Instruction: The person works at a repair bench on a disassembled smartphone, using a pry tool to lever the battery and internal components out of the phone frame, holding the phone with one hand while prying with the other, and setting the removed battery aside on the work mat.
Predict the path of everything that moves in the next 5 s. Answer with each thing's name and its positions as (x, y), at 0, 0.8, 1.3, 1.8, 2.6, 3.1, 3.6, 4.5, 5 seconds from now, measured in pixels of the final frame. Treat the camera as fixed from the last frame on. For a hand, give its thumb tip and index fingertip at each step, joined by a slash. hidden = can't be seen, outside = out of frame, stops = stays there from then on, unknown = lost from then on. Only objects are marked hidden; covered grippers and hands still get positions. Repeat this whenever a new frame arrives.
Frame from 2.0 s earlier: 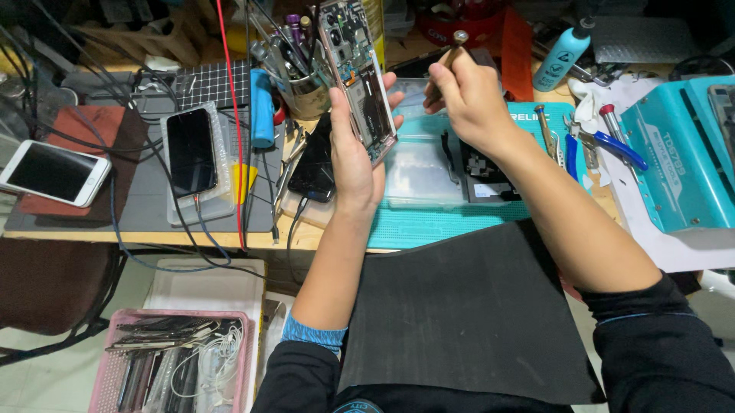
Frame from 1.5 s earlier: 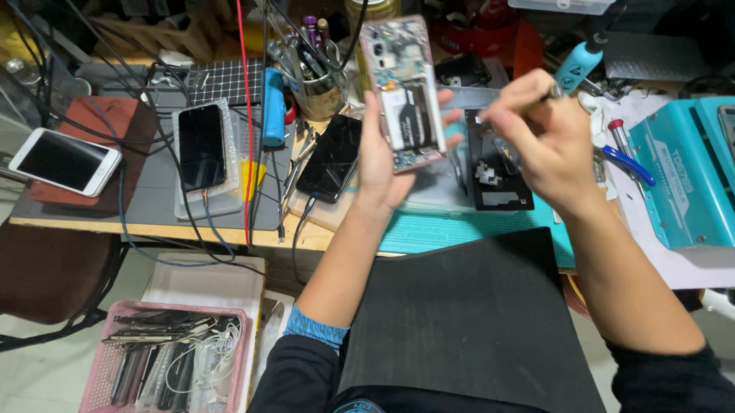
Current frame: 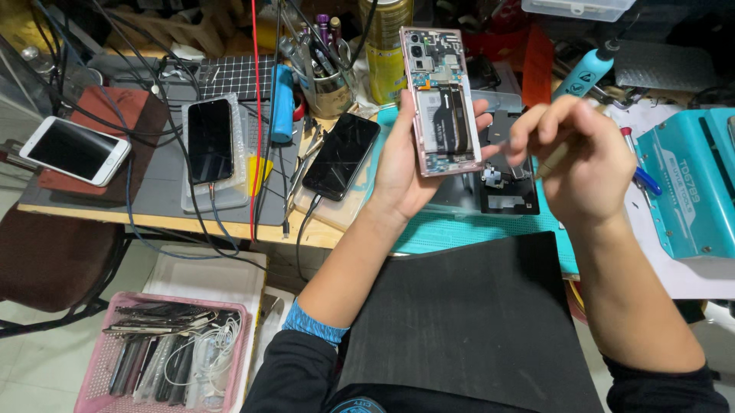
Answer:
opened pink smartphone frame: (441, 101) (430, 99) (430, 103) (428, 103) (422, 111) (423, 114) (427, 112) (394, 102) (351, 104)
bronze precision screwdriver: (554, 155) (498, 157) (488, 160) (479, 160) (476, 147) (483, 138) (489, 133) (496, 116) (447, 64)
small blue circuit board: (446, 165) (434, 165) (433, 168) (432, 169) (431, 172) (434, 169) (436, 168) (412, 158) (377, 162)
black flex cable: (443, 124) (433, 124) (433, 127) (432, 128) (429, 133) (432, 132) (434, 129) (405, 122) (364, 127)
left hand: (401, 92)/(461, 85) (392, 93)/(453, 80) (394, 97)/(450, 85) (391, 98)/(446, 88) (390, 106)/(439, 95) (393, 107)/(447, 96) (397, 107)/(446, 96) (363, 102)/(405, 83) (326, 111)/(363, 89)
right hand: (586, 107)/(553, 142) (481, 162)/(521, 116) (473, 166)/(501, 123) (462, 163)/(491, 122) (460, 161)/(481, 102) (460, 153)/(484, 90) (462, 156)/(486, 93) (475, 141)/(534, 57) (428, 67)/(436, 68)

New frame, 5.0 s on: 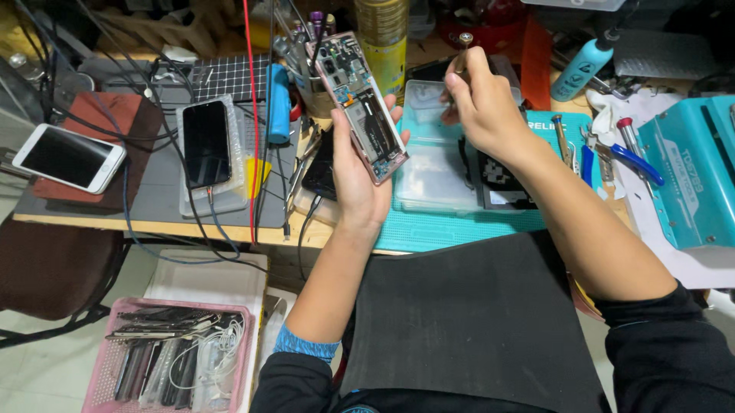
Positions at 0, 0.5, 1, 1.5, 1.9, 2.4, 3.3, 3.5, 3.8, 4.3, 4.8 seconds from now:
opened pink smartphone frame: (358, 107) (431, 103) (448, 104) (447, 106) (436, 112) (439, 112) (433, 113) (434, 112) (430, 110) (405, 107) (377, 114)
bronze precision screwdriver: (458, 62) (516, 143) (514, 158) (504, 158) (498, 150) (506, 146) (504, 139) (505, 138) (503, 136) (499, 122) (472, 71)
small blue circuit board: (386, 165) (438, 168) (452, 170) (449, 172) (445, 173) (447, 170) (445, 170) (446, 170) (443, 169) (425, 165) (403, 172)
black flex cable: (372, 130) (435, 127) (451, 129) (449, 131) (442, 134) (442, 132) (439, 132) (440, 132) (437, 129) (415, 127) (390, 135)
left hand: (332, 114)/(370, 90) (391, 100)/(449, 81) (408, 99)/(469, 82) (407, 102)/(468, 88) (405, 106)/(459, 92) (404, 107)/(457, 92) (400, 108)/(455, 93) (401, 107)/(457, 93) (396, 108)/(449, 89) (372, 110)/(418, 84) (349, 122)/(385, 96)
right hand: (439, 66)/(447, 66) (495, 158)/(528, 106) (502, 166)/(533, 125) (483, 163)/(519, 120) (487, 165)/(508, 112) (492, 156)/(518, 98) (487, 157)/(518, 92) (489, 157)/(521, 93) (478, 158)/(521, 90) (478, 141)/(516, 63) (453, 66)/(458, 62)

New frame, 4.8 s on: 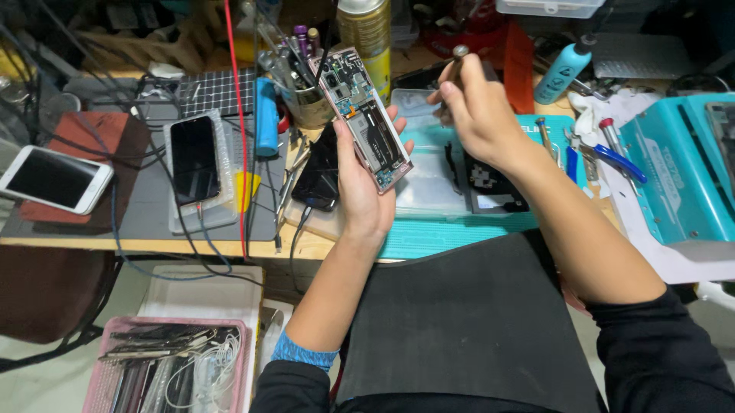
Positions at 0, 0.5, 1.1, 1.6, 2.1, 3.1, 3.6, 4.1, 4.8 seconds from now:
opened pink smartphone frame: (362, 119) (470, 126) (484, 128) (499, 134) (481, 128) (407, 113) (419, 130) (403, 127) (400, 132)
bronze precision screwdriver: (452, 73) (548, 162) (524, 191) (524, 191) (524, 191) hidden hidden hidden hidden
metal tweezers (pry tool): (557, 156) (557, 156) (557, 156) (557, 156) (553, 198) (486, 150) (446, 154) (419, 179) (412, 176)
small blue circuit board: (390, 176) (476, 190) (485, 188) (491, 191) (470, 193) (407, 178) (411, 193) (396, 191) (390, 192)
black flex cable: (376, 140) (475, 149) (486, 151) (498, 155) (476, 153) (409, 139) (417, 157) (407, 159) (400, 155)
left hand: (334, 128)/(369, 101) (441, 122)/(487, 110) (458, 125)/(503, 117) (475, 126)/(514, 123) (446, 124)/(503, 114) (372, 115)/(428, 101) (403, 147)/(430, 135) (383, 138)/(413, 132) (376, 142)/(394, 113)
right hand: (433, 70)/(438, 65) (530, 168)/(541, 151) (546, 149)/(545, 142) (557, 167)/(559, 162) (528, 155)/(541, 157) (460, 165)/(461, 148) (448, 142)/(435, 115) (408, 193)/(409, 139) (403, 200)/(403, 121)

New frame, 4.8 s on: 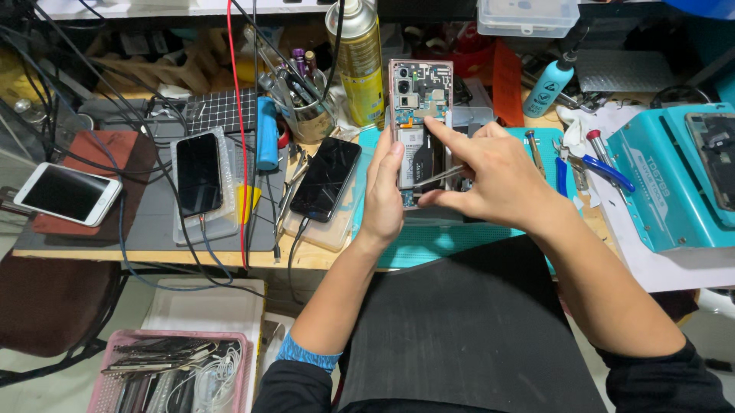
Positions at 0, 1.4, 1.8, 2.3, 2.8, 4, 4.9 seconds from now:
opened pink smartphone frame: (421, 133) (420, 136) (420, 139) (431, 143) (418, 113) stops
metal tweezers (pry tool): (442, 176) (445, 181) (469, 172) (556, 123) (501, 162) (487, 175) (484, 174)
small blue circuit board: (411, 198) (408, 201) (407, 200) (425, 204) (431, 181) stops
black flex cable: (421, 158) (422, 167) (428, 169) (429, 155) (425, 131) stops
left hand: (396, 144)/(415, 114) (395, 152)/(395, 106) (393, 148)/(410, 129) (435, 166)/(439, 167) (428, 138)/(431, 143) (426, 145)/(429, 149) (425, 143)/(425, 149)
right hand: (426, 207)/(426, 120) (431, 197)/(420, 145) (434, 196)/(429, 159) (524, 114)/(480, 133) (472, 181)/(468, 168) (460, 186)/(457, 175) (456, 186)/(451, 176)

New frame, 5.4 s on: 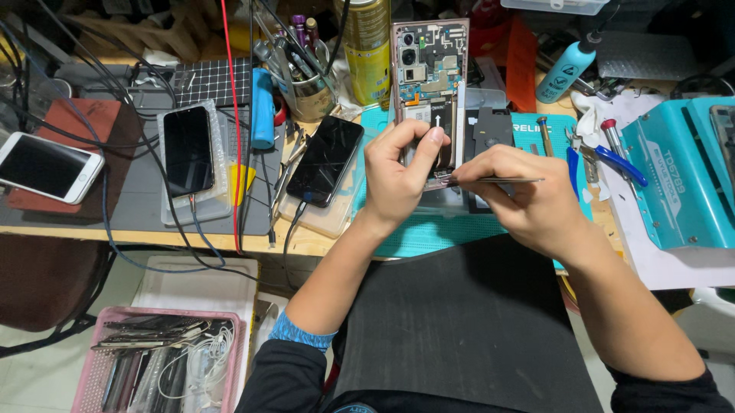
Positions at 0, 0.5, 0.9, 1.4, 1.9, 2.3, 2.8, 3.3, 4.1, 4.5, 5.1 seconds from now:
opened pink smartphone frame: (428, 106) (428, 110) (433, 106) (440, 110) (444, 116) (452, 119) (444, 122) (450, 123) (456, 125) (452, 125) (445, 123)
metal tweezers (pry tool): (496, 180) (496, 179) (528, 201) (543, 222) (556, 233) (561, 223) (544, 189) (539, 177) (532, 189) (532, 190) (521, 215)
small blue circuit board: (436, 180) (434, 182) (429, 189) (423, 197) (424, 205) (430, 205) (430, 198) (439, 199) (444, 196) (440, 204) (443, 178)
black flex cable: (438, 120) (435, 122) (429, 144) (423, 146) (423, 155) (436, 158) (441, 150) (452, 147) (454, 146) (449, 146) (446, 130)
left hand: (436, 133)/(438, 141) (435, 131)/(439, 140) (425, 140)/(436, 152) (414, 146)/(427, 163) (414, 156)/(427, 173) (427, 148)/(444, 165) (424, 164)/(443, 104) (440, 169)/(449, 100) (446, 159)/(449, 97) (444, 156)/(447, 96) (441, 142)/(443, 97)
right hand: (469, 184)/(463, 177) (468, 186)/(464, 178) (483, 200)/(480, 193) (487, 218)/(486, 211) (491, 228)/(499, 223) (502, 221)/(508, 211) (494, 202)/(502, 179) (497, 192)/(505, 174) (488, 193)/(496, 179) (490, 191)/(501, 183) (480, 205)/(482, 190)

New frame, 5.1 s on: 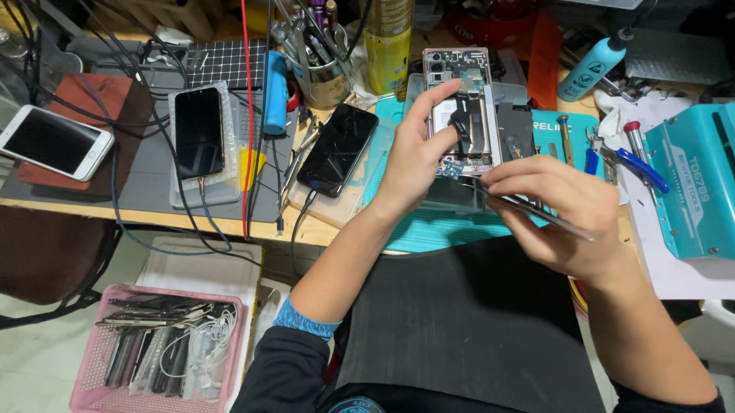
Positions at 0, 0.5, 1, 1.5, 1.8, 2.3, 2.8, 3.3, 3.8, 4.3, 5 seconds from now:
opened pink smartphone frame: (461, 112) (467, 116) (463, 115) (396, 140) (374, 139) (393, 132) (459, 110) (472, 107) (472, 108) (462, 115) (454, 113)
metal tweezers (pry tool): (537, 212) (537, 215) (559, 219) (542, 150) (468, 117) (522, 121) (541, 173) (536, 146) (510, 148) (494, 165) (488, 169)
small blue circuit board: (455, 170) (465, 173) (477, 174) (480, 128) (426, 120) (436, 136) hidden hidden hidden hidden hidden
black flex cable: (461, 120) (467, 125) (462, 124) (389, 156) (369, 156) (390, 150) (453, 140) (464, 141) (463, 145) (467, 150) (467, 151)
left hand: (455, 133)/(460, 85) (462, 135)/(466, 87) (460, 134)/(460, 80) (384, 167)/(363, 95) (363, 167)/(335, 98) (388, 160)/(359, 91) (446, 153)/(419, 61) (456, 157)/(430, 62) (452, 165)/(424, 66) (446, 155)/(422, 64) (440, 150)/(412, 65)
right hand: (494, 200)/(498, 184) (493, 195)/(495, 187) (510, 188)/(513, 182) (499, 134)/(500, 129) (433, 110)/(433, 96) (474, 130)/(477, 115) (506, 196)/(511, 171) (539, 153)/(514, 117) (474, 177)/(484, 149) (468, 178)/(485, 171) (463, 181)/(484, 176)

